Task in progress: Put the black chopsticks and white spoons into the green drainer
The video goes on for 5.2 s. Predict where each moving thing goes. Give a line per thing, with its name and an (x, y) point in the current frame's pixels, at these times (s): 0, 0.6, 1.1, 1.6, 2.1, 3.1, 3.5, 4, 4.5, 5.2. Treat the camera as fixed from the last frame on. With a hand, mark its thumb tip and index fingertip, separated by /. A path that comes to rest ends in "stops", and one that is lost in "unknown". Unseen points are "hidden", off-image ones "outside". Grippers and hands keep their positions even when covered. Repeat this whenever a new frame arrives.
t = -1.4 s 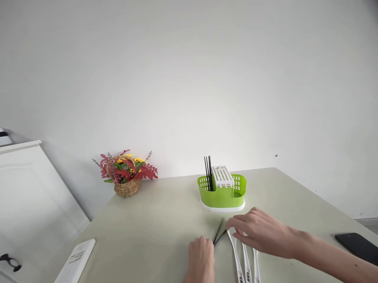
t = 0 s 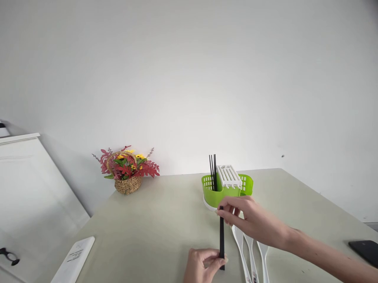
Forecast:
pair of black chopsticks: (222, 237) (217, 162) (210, 177) (213, 175) hidden hidden hidden hidden hidden hidden
white spoon: (242, 253) (242, 253) (242, 253) (242, 253) (242, 253) (239, 246) (220, 236) (215, 165) (215, 184) (216, 189)
right hand: (218, 212)/(223, 220) (225, 138)/(228, 145) (206, 160)/(209, 166) (215, 174)/(214, 177) (254, 220)/(247, 217) (226, 218)/(225, 219) (217, 205)/(217, 211) (226, 158)/(224, 159) (226, 183)/(217, 183) (221, 191)/(219, 183)

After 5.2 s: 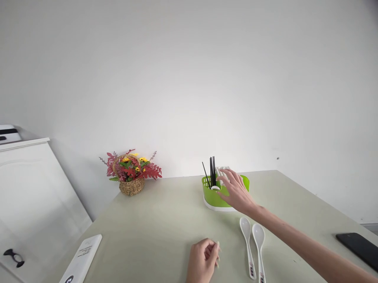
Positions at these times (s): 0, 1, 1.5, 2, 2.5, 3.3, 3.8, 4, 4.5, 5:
white spoon: (260, 250) (259, 250) (235, 193) (206, 173) (208, 180) (208, 185) stops
white spoon: (248, 244) (248, 244) (248, 244) (248, 244) (248, 244) (248, 244) (247, 245) (226, 237) (222, 250) (194, 171)
left hand: (220, 243)/(220, 257) (219, 242)/(219, 255) (220, 241)/(219, 256) (219, 243)/(221, 258) (220, 244)/(221, 258) (219, 244)/(220, 258) (220, 243)/(220, 257) (215, 238)/(212, 233) (223, 241)/(223, 249) (182, 172)/(181, 170)
right hand: (220, 189)/(218, 181) (254, 229)/(261, 236) (243, 177)/(244, 182) (208, 163)/(208, 165) (209, 175)/(211, 178) (221, 195)/(214, 188) (246, 240)/(251, 243) (234, 251)/(231, 251) (224, 261)/(230, 271) (253, 241)/(245, 227)

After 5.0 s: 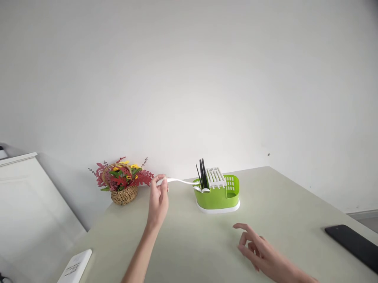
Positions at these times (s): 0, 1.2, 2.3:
white spoon: (176, 180) (195, 181) (195, 181)
green drainer: (217, 193) (217, 193) (230, 188)
left hand: (166, 181)/(166, 179) (184, 187)/(185, 186) (183, 225)/(186, 229)
right hand: (242, 246)/(235, 231) (256, 240)/(252, 239) (242, 198)/(245, 189)

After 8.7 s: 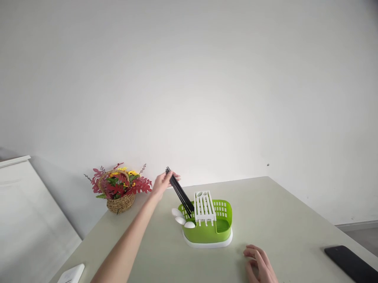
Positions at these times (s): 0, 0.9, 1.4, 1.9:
bunch of black chopsticks: (180, 192) (123, 272) (131, 262) (122, 270)
left hand: (173, 171)/(174, 175) (140, 226)/(140, 230) (143, 233)/(144, 232) (169, 211)/(176, 205)

